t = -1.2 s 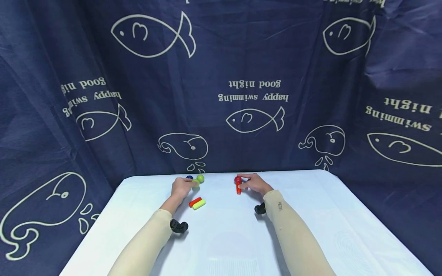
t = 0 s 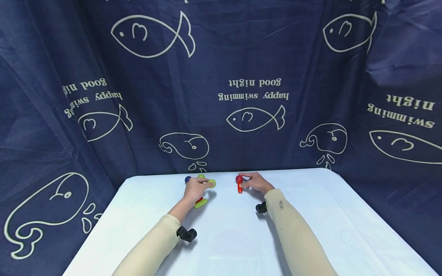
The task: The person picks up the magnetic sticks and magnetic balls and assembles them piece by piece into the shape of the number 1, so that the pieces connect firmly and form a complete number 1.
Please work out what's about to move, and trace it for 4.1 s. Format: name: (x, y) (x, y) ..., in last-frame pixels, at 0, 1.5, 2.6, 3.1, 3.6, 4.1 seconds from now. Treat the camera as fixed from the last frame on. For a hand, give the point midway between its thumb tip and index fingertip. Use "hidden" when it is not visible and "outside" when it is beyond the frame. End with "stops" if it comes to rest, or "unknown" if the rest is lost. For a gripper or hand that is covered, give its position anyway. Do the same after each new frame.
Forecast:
yellow-green magnetic ball: (212, 183) (233, 194) (239, 195) stops
left hand: (212, 183) (234, 194) (239, 195) stops

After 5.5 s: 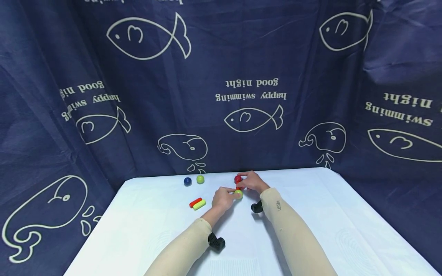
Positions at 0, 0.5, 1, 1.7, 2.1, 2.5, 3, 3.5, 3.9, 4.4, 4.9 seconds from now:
left hand: (240, 195) (240, 195) (239, 195) (240, 195) (239, 194) (239, 194) (236, 193) (230, 195) (226, 198) (220, 200) (215, 204)

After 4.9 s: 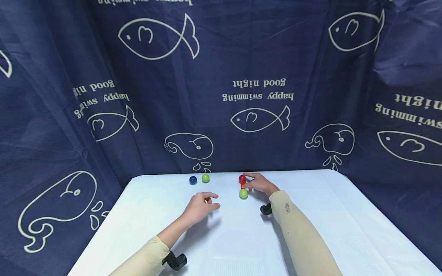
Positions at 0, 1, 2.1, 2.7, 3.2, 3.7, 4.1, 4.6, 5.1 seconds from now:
yellow-green magnetic stick: (203, 204) (203, 204) (205, 203) (205, 204) (206, 204) (208, 204) (209, 204) (210, 205) (213, 205)
left hand: (220, 203) (201, 201) (202, 205) (202, 206) (203, 207) (205, 208) (205, 209) (207, 212) (210, 212)

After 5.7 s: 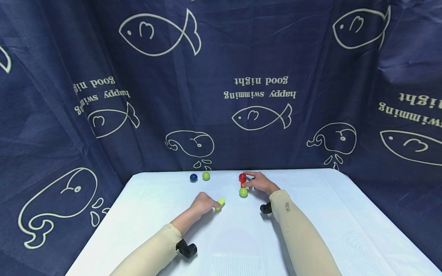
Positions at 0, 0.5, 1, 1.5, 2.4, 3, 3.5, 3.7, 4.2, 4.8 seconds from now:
yellow-green magnetic stick: (220, 203) (228, 203) (235, 202) (240, 202) (241, 201) (243, 202) stops
left hand: (217, 208) (225, 208) (231, 206) (235, 203) (237, 203) (240, 204) stops

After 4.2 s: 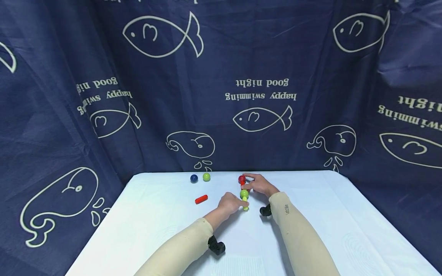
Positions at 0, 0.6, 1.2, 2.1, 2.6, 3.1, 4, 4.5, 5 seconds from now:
left hand: (244, 206) (242, 207) (236, 204) (221, 191) (214, 181) (210, 177) (207, 175) stops

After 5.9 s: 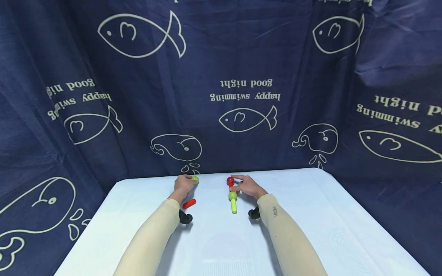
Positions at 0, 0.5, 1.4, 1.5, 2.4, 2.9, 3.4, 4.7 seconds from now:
yellow-green magnetic ball: (195, 180) (195, 179) (199, 180) (201, 180) (207, 182) (210, 187) (214, 193) (229, 211)
left hand: (194, 181) (194, 181) (199, 182) (200, 182) (206, 184) (210, 190) (214, 195) (229, 212)

